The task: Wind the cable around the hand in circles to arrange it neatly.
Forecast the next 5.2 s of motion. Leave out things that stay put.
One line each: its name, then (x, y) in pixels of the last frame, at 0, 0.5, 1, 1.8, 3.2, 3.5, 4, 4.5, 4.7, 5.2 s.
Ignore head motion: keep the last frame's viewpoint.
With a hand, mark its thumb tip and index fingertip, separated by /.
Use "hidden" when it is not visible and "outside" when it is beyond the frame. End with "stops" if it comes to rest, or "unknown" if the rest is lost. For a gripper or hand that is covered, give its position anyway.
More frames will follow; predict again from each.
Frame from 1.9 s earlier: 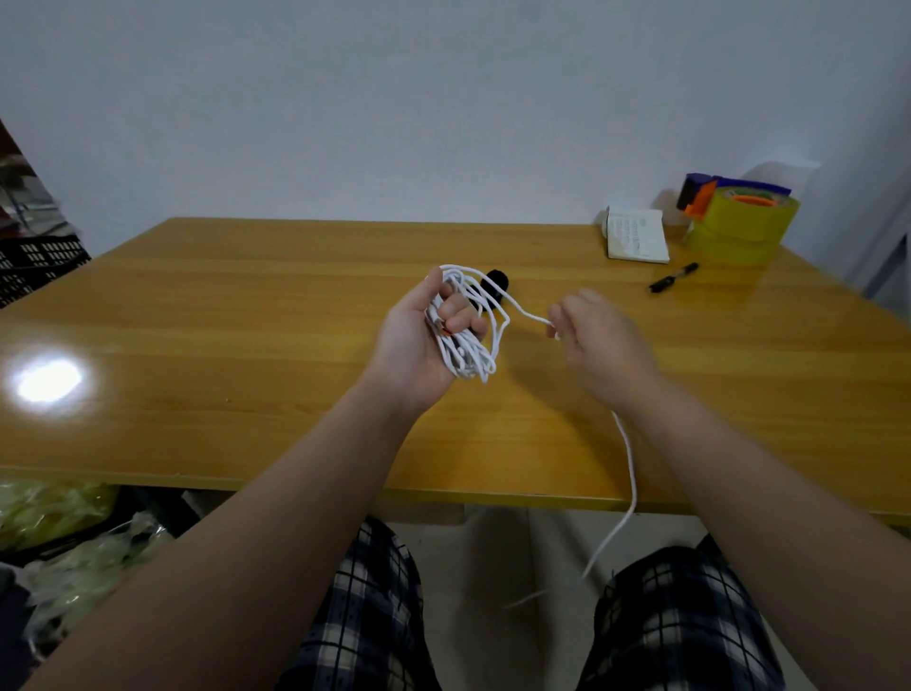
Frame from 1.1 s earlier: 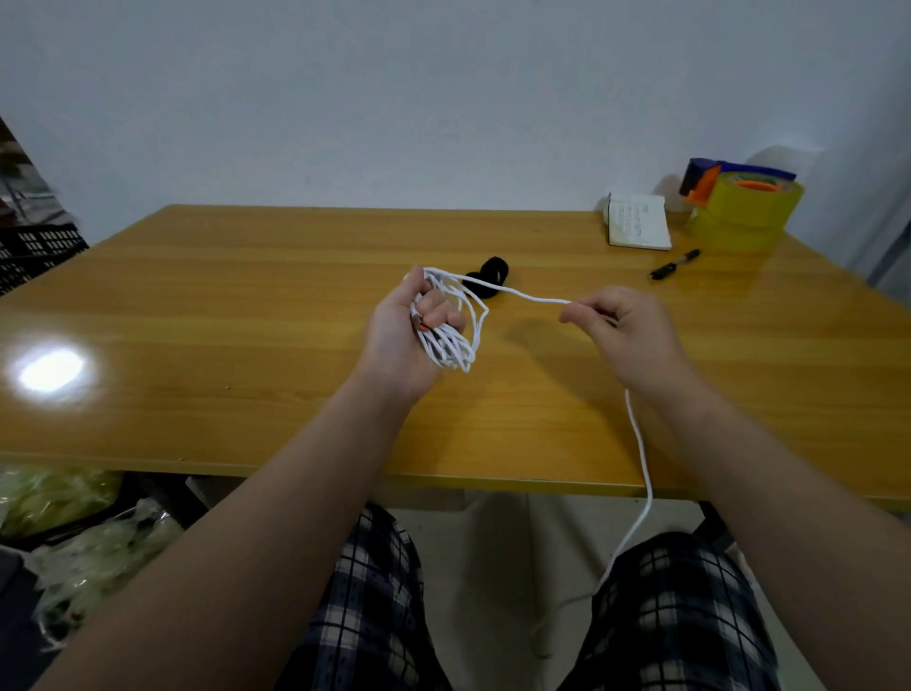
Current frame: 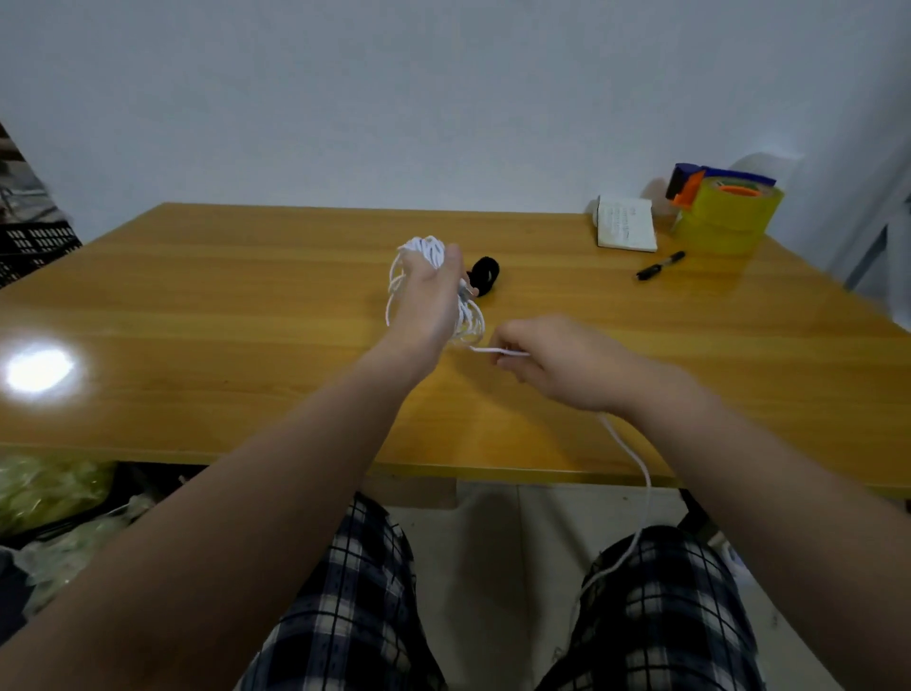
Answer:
white cable: (441, 285) (428, 298) (465, 337) (471, 279) (496, 322) (471, 304) (496, 275) (460, 273) (445, 282) (475, 331)
left hand: (449, 246)/(440, 267) (511, 371)/(466, 310) (493, 296)/(480, 326) (472, 227)/(487, 233) (554, 269)/(528, 311) (485, 226)/(459, 274) (479, 200)/(465, 240) (436, 217)/(444, 241) (451, 204)/(482, 278) (515, 313)/(498, 334)
right hand: (495, 356)/(488, 357) (506, 343)/(500, 335) (543, 311)/(554, 314) (500, 366)/(491, 357) (527, 272)/(570, 302) (564, 246)/(555, 280) (540, 298)/(546, 330) (527, 349)/(489, 342) (547, 320)/(483, 317) (555, 271)/(580, 285)

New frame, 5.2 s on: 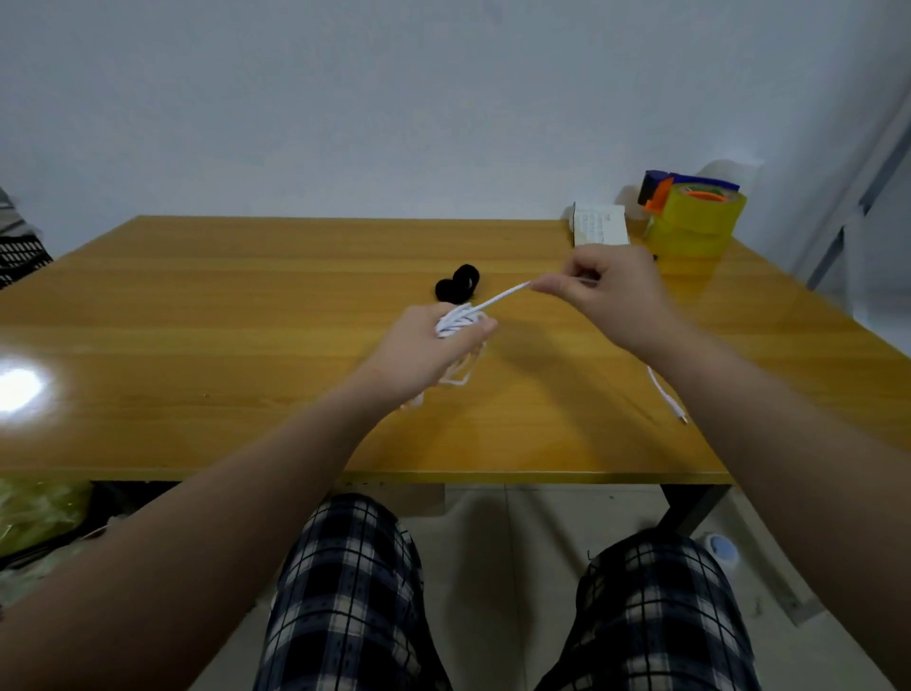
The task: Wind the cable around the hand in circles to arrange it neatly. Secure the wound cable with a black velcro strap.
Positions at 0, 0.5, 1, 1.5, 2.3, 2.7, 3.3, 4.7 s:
white cable: (455, 339) (475, 306) (446, 299) (485, 391) (494, 372) (489, 349) (481, 360) (443, 332)
black velcro strap: (457, 285) (457, 285) (457, 285) (457, 285) (457, 285) (457, 285) (457, 285) (480, 297)
left hand: (493, 321)/(478, 341) (453, 248)/(446, 284) (467, 259)/(460, 283) (507, 279)/(539, 336) (511, 320)/(498, 337) (479, 334)/(485, 336) (487, 338)/(480, 339) (425, 279)/(449, 291)
right hand: (530, 279)/(555, 292) (529, 284)/(534, 312) (483, 364)/(460, 365) (488, 326)/(516, 321) (521, 297)/(521, 333) (485, 316)/(485, 302) (477, 317)/(474, 313) (476, 273)/(485, 278)

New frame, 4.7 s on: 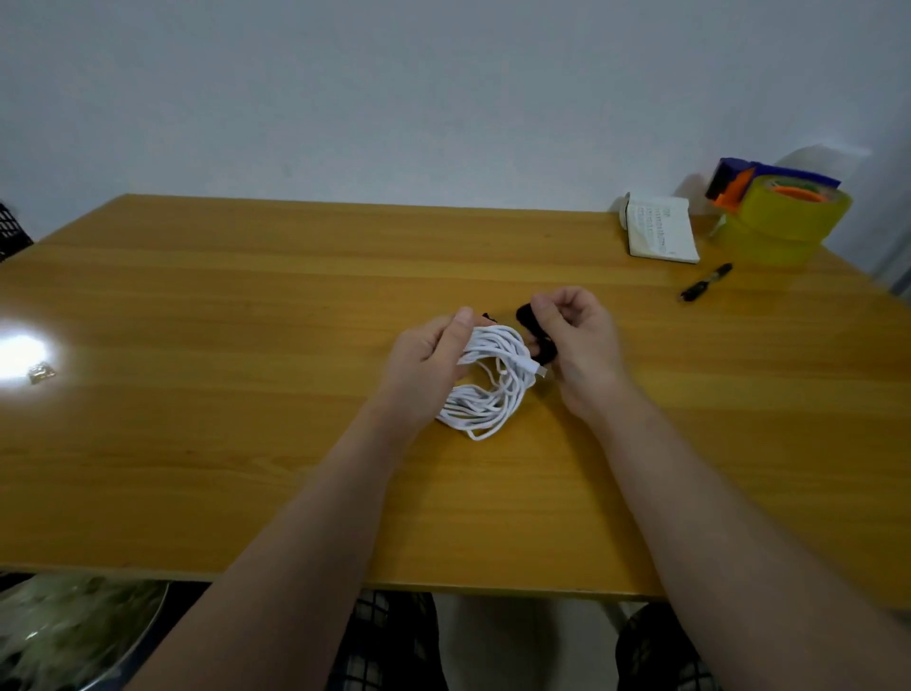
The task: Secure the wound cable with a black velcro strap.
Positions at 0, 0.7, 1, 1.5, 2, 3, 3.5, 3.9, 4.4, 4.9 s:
white cable: (490, 379) (490, 391) (495, 380) (495, 393) (496, 395) (466, 391) (510, 406) (512, 411) (504, 419) (493, 373)
black velcro strap: (537, 332) (506, 367) (503, 375) (523, 364) (526, 366) (515, 354) (518, 369) (522, 374) (518, 382) (510, 342)
left hand: (468, 309)/(499, 325) (493, 309)/(477, 350) (502, 301)/(489, 340) (500, 314)/(504, 357) (498, 324)/(503, 331) (469, 330)/(477, 327) (519, 340)/(525, 343) (519, 336)/(524, 344) (521, 343)/(522, 354) (508, 285)/(504, 310)
right hand: (530, 297)/(542, 305) (495, 366)/(488, 357) (511, 375)/(510, 368) (503, 354)/(507, 290) (503, 352)/(506, 289) (515, 337)/(518, 320) (522, 315)/(508, 286) (523, 386)/(500, 334) (510, 405)/(492, 344) (516, 336)/(512, 327)

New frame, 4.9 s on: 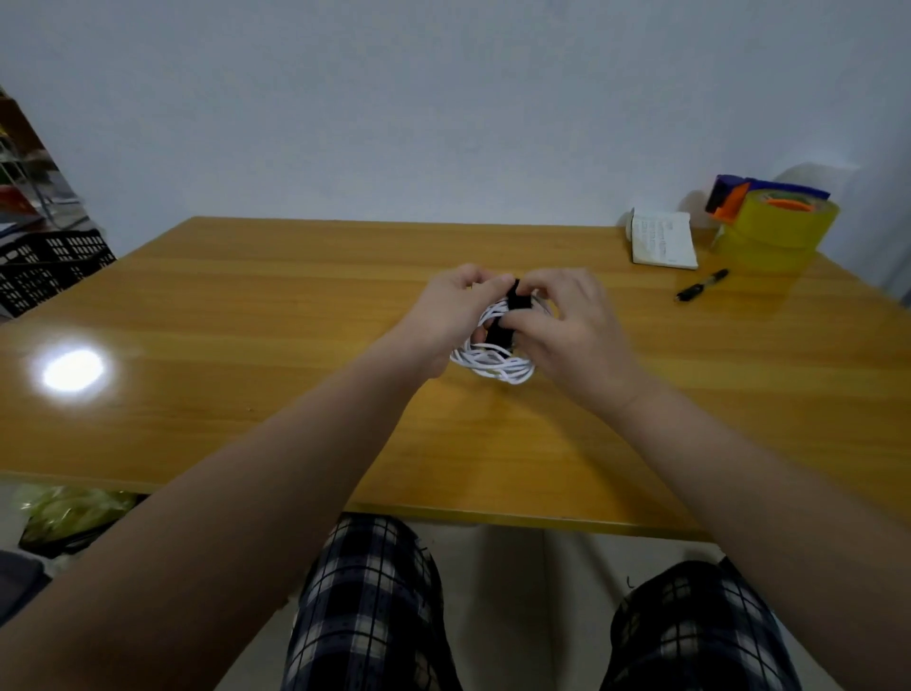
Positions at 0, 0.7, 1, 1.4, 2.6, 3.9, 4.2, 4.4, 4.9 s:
white cable: (497, 346) (517, 359) (513, 366) (505, 382) (494, 382) (489, 373) (491, 371) (488, 369) (513, 356)
black velcro strap: (508, 316) (524, 277) (520, 306) (514, 341) (511, 348) (500, 338) (498, 343) (498, 341) (523, 328)
left hand: (509, 274)/(506, 294) (535, 315)/(515, 311) (523, 311)/(510, 320) (508, 321)/(494, 332) (504, 322)/(484, 331) (483, 315)/(479, 345) (484, 310)/(476, 334) (486, 306)/(476, 324) (511, 299)/(497, 320)
right hand: (516, 316)/(512, 308) (520, 269)/(521, 264) (511, 281)/(536, 269) (520, 363)/(491, 319) (506, 370)/(488, 319) (473, 356)/(494, 374) (486, 355)/(487, 354) (494, 348)/(498, 379) (524, 327)/(535, 340)

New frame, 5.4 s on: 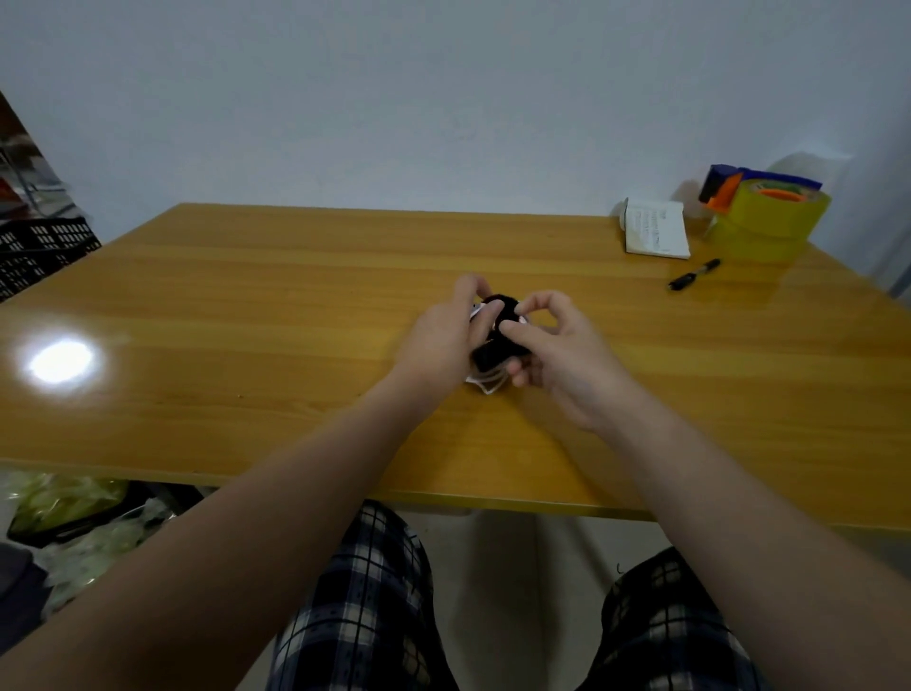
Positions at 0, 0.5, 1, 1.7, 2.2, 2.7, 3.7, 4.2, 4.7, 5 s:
white cable: (491, 356) (498, 363) (492, 349) (521, 380) (524, 391) (517, 379) (510, 347) (509, 342) stops
black velcro strap: (500, 333) (516, 317) (518, 317) (547, 299) (539, 345) (526, 349) (525, 330) (528, 338) stops
left hand: (498, 298)/(487, 295) (518, 332)/(522, 304) (495, 301)/(512, 283) (541, 342)/(536, 339) (550, 378)/(513, 342) (536, 356)/(515, 328) (508, 347)/(507, 352) (496, 347)/(490, 353) (516, 347)/(490, 367) (507, 362)/(506, 361)
right hand: (503, 324)/(513, 320) (505, 324)/(521, 327) (528, 321)/(551, 350) (555, 252)/(575, 262) (526, 313)/(513, 302) (518, 321)/(517, 347) (509, 335)/(515, 312) (509, 355)/(513, 306) (517, 339)/(515, 310) (514, 350)/(516, 304)

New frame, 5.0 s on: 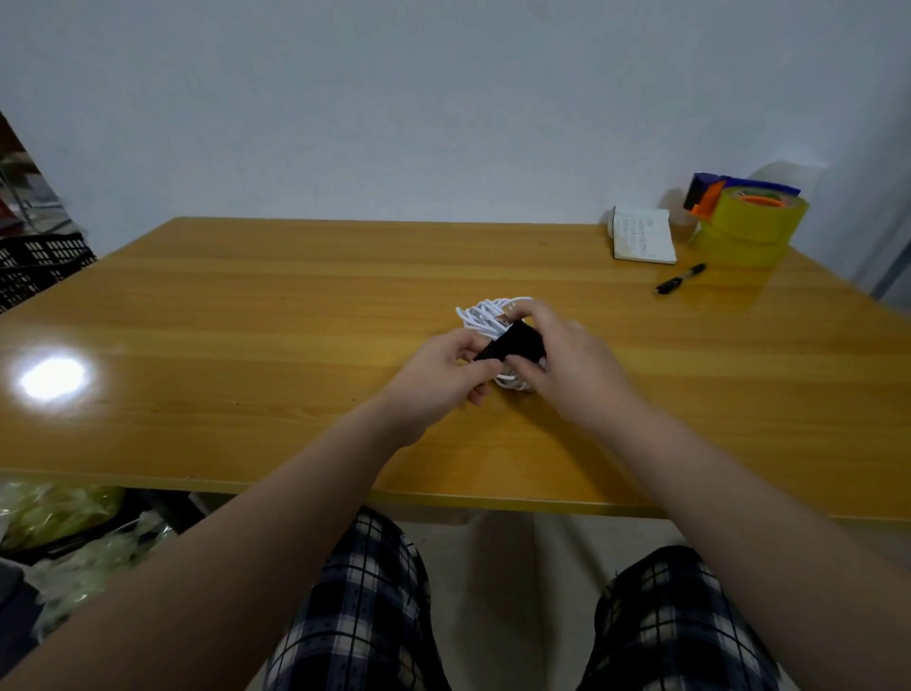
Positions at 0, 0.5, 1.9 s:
white cable: (501, 341) (511, 343) (493, 310)
black velcro strap: (515, 345) (537, 326) (519, 282)
left hand: (498, 365)/(497, 364) (514, 327)/(502, 326) (509, 280)/(493, 265)
right hand: (504, 352)/(505, 308) (521, 322)/(516, 292) (471, 300)/(500, 252)

